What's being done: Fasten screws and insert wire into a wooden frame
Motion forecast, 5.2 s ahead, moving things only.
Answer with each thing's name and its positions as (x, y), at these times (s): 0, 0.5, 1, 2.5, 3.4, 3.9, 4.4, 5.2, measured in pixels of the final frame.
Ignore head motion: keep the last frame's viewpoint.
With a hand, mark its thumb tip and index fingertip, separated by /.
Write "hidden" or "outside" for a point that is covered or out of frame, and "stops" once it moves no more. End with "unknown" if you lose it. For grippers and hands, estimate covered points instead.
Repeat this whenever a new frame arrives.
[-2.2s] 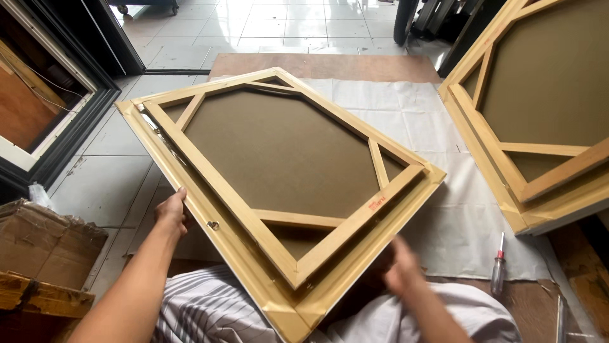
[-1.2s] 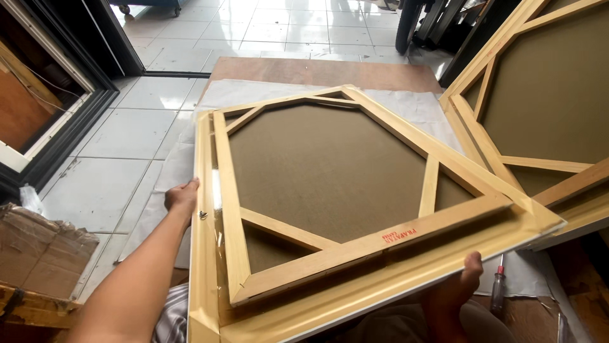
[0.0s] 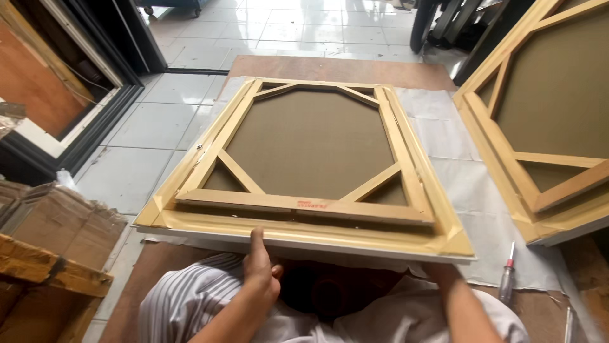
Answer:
wooden picture frame with canvas and red stamp: (306, 148) (293, 154) (274, 157) (357, 158) stops
small metal D-ring hanger with screw: hidden hidden hidden hidden (328, 236) (336, 222) (327, 233) (337, 219)
left hand: (257, 226)/(265, 247) (207, 223)/(227, 235) (128, 159)/(132, 186) (306, 174)/(318, 166) (324, 244)/(324, 214) (311, 218)/(307, 205) (309, 215)/(302, 205) (300, 199)/(321, 216)
right hand: (393, 249)/(383, 247) (406, 171)/(397, 178) (375, 180)/(362, 191) (362, 232)/(353, 244) (325, 234)/(322, 231) (341, 226)/(336, 221) (328, 233)/(329, 230) (339, 214)/(339, 213)

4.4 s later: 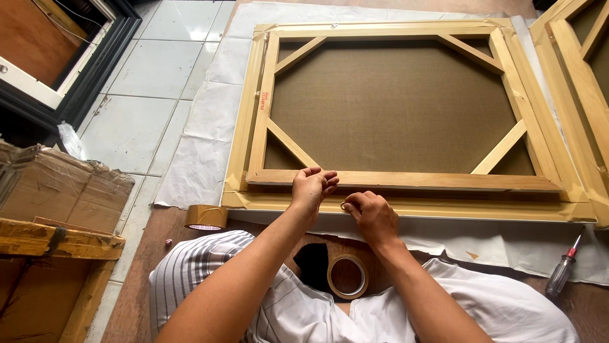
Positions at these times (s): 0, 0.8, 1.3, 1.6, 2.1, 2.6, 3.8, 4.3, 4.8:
screwdriver with clear and red handle: (565, 265) (565, 265) (565, 265) (565, 265) (569, 265) (390, 225) (390, 223) (369, 212) (363, 212)
small metal D-ring hanger with screw: (344, 205) (357, 191) (350, 195) (355, 202) (343, 200) (349, 186) (351, 200) stops
left hand: (325, 183)/(317, 169) (314, 164)/(339, 183) (341, 180)/(344, 183) (352, 196)/(348, 190) (364, 195)/(358, 204) (352, 187)/(346, 187) (359, 199)/(364, 199) (363, 200)/(361, 199) (362, 202)/(361, 201)
right hand: (346, 205)/(347, 201) (360, 188)/(361, 186) (354, 194)/(358, 195) (364, 209)/(359, 206) (563, 256)/(570, 271) (395, 235)/(398, 198) (397, 210)/(383, 207) (386, 203)/(372, 206) (379, 196)/(370, 207)

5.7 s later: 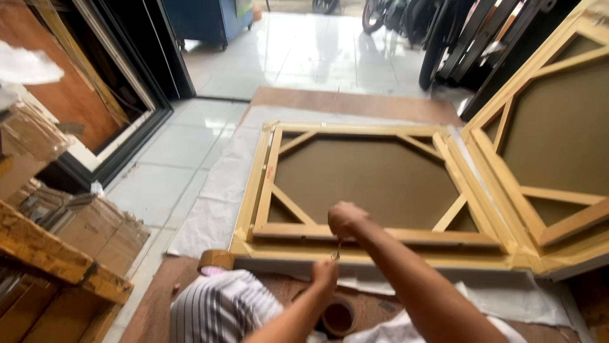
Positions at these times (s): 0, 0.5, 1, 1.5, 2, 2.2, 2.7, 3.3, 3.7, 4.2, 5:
screwdriver with clear and red handle: (340, 240) (348, 239) (343, 232) (356, 240) (371, 235) (364, 239) (358, 238) (346, 237) (343, 238) (347, 237) (349, 235)
left hand: (335, 266)/(331, 270) (336, 258)/(335, 249) (337, 254)/(340, 251) (338, 256)/(344, 251) (338, 254)/(343, 253) (339, 253)/(342, 253) (339, 253)/(341, 254) (337, 255)/(339, 253) (335, 260)/(336, 252) (338, 261)/(340, 248) (339, 261)/(341, 251)
right hand: (337, 237)/(338, 238) (352, 227)/(362, 221) (334, 219)/(350, 221) (351, 231)/(363, 237) (374, 229)/(373, 228) (368, 236)/(364, 233) (361, 235)/(358, 232) (350, 236)/(350, 238) (339, 226)/(352, 224) (345, 234)/(357, 223) (343, 223)/(357, 221)

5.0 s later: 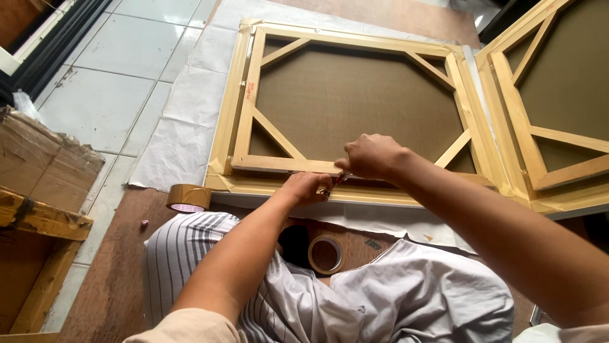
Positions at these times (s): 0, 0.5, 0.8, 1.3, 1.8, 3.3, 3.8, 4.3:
right hand: (336, 163)/(353, 160) (359, 166)/(336, 175) (336, 160)/(340, 158) (356, 171)/(332, 168) (346, 169)/(340, 185) (341, 182)/(339, 189) (346, 183)/(349, 187) (352, 180)/(346, 188)

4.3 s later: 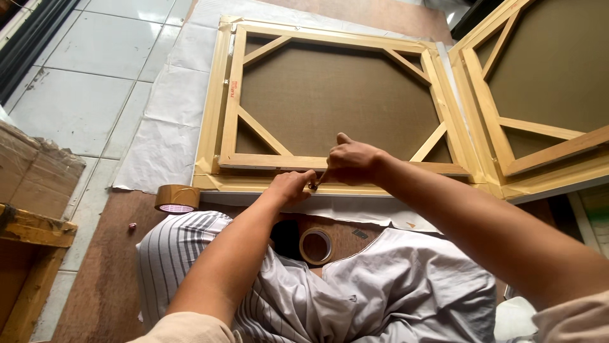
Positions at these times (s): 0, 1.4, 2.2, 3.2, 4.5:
right hand: (338, 174)/(332, 181) (320, 173)/(305, 154) (318, 172)/(322, 168) (319, 166)/(323, 174) (327, 176)/(317, 166)

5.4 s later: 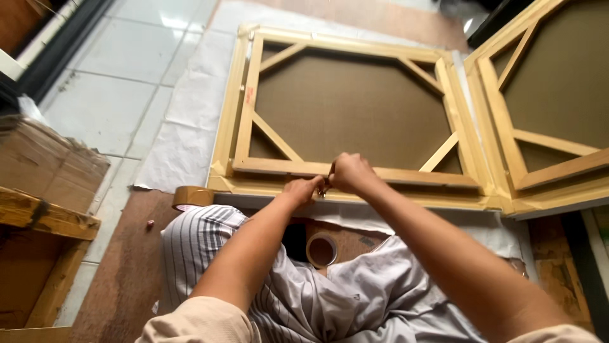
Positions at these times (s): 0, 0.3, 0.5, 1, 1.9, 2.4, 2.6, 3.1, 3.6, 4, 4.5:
screwdriver with clear and red handle: (330, 178) (357, 168) (357, 169) (387, 242) hidden hidden hidden hidden (401, 249) hidden hidden
length of thin silver wire: hidden hidden hidden hidden outside outside outside (402, 264) (309, 138) (333, 110) (332, 123)
left hand: (314, 203)/(320, 188) (309, 191)/(305, 179) (308, 203)/(309, 191) (343, 208)/(349, 200) outside outside outside (366, 115)/(361, 132) (255, 5)/(258, 10) (318, 37)/(334, 70) (326, 168)/(314, 183)
right hand: (327, 183)/(331, 179) (362, 170)/(367, 179) (362, 174)/(361, 172) (404, 243)/(400, 235) outside outside outside (476, 314)/(460, 304) (353, 212)/(335, 224) outside (380, 11)/outside

